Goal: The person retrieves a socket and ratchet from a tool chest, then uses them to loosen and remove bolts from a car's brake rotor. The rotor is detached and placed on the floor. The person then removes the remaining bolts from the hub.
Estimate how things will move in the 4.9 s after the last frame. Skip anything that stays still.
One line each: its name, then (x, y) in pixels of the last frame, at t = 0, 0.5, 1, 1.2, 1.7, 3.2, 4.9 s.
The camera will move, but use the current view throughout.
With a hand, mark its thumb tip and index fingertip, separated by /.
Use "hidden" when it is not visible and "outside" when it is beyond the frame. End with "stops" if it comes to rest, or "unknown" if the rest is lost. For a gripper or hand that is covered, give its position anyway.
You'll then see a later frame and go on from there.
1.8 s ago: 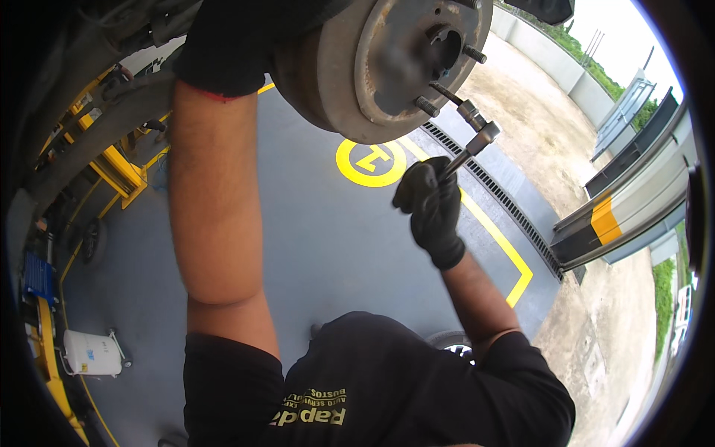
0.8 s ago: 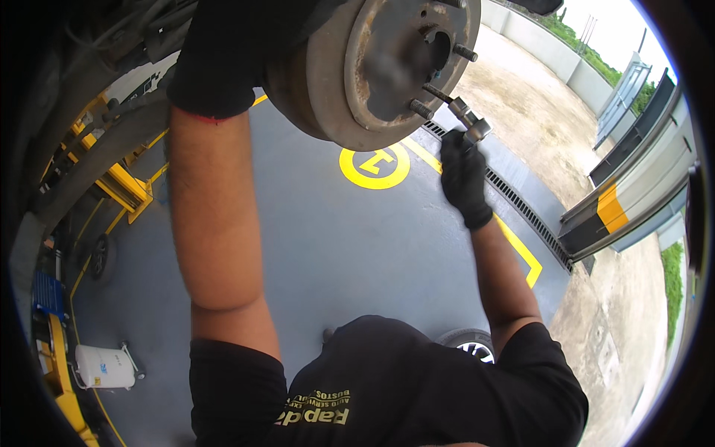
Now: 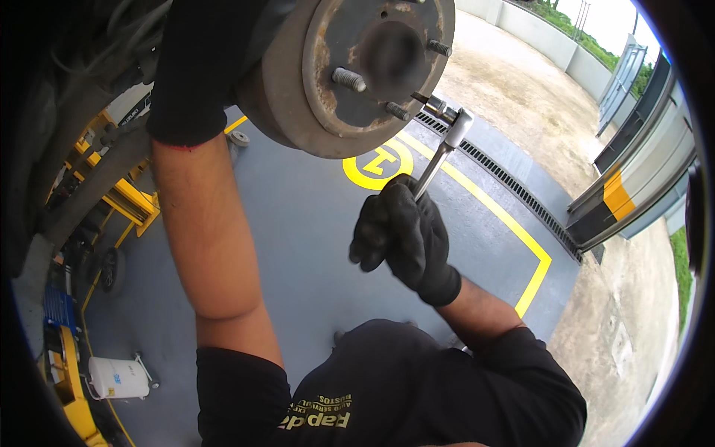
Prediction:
chrome ratchet with socket: (432, 169) (443, 143) (447, 133) (441, 157) (459, 114) (462, 116) (463, 124)
right hand: (394, 195)/(380, 196) (418, 158)/(412, 159) (451, 126)/(455, 124) (388, 198)/(381, 187) (429, 119)/(437, 84) (435, 121)/(441, 94) (427, 107)/(429, 95)

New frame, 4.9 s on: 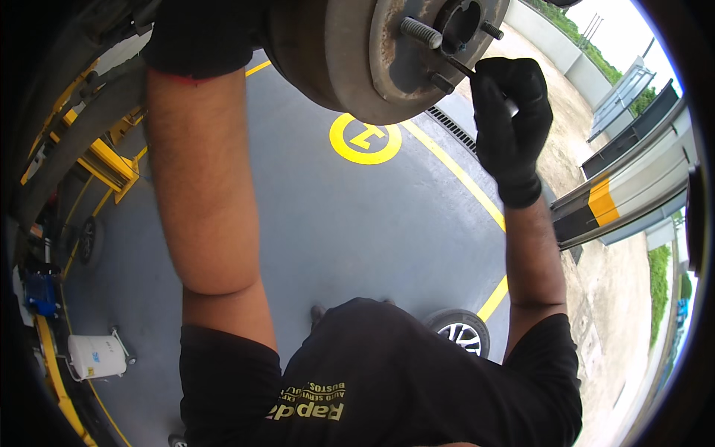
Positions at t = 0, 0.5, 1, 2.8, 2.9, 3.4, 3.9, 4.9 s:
chrome ratchet with socket: (509, 107) (446, 150) (515, 109) (474, 145) (478, 139) (504, 97) (457, 168) (456, 169)
right hand: (474, 82)/(479, 71) (475, 85)/(472, 81) (482, 84)/(481, 67) (486, 87)/(481, 76) (484, 101)/(480, 95) (488, 80)/(484, 58) (482, 87)/(479, 66) (461, 108)/(469, 65)

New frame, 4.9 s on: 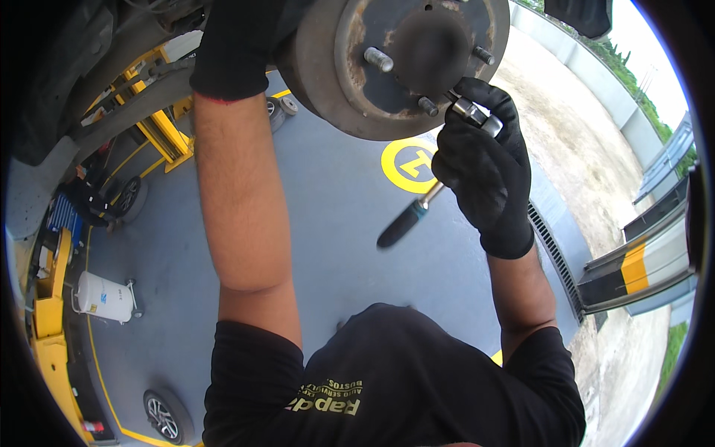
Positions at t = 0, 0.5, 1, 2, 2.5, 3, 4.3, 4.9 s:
chrome ratchet with socket: (433, 192) (478, 139) (486, 128) (463, 196) hidden hidden hidden (555, 116)
dark steel bolt: (451, 96) hidden hidden hidden hidden hidden hidden (500, 80)
left hand: outside outside outside (470, 124)/(474, 102) (476, 105)/(480, 80) (472, 97)/(478, 67) (507, 118)/(515, 90) (501, 118)/(511, 80)
right hand: (446, 135)/(455, 93) (467, 122)/(460, 93) (463, 126)/(460, 102) (461, 203)/(457, 190) (442, 282)/(441, 283) (458, 246)/(457, 246) (474, 286)/(472, 286) (535, 116)/(537, 108)

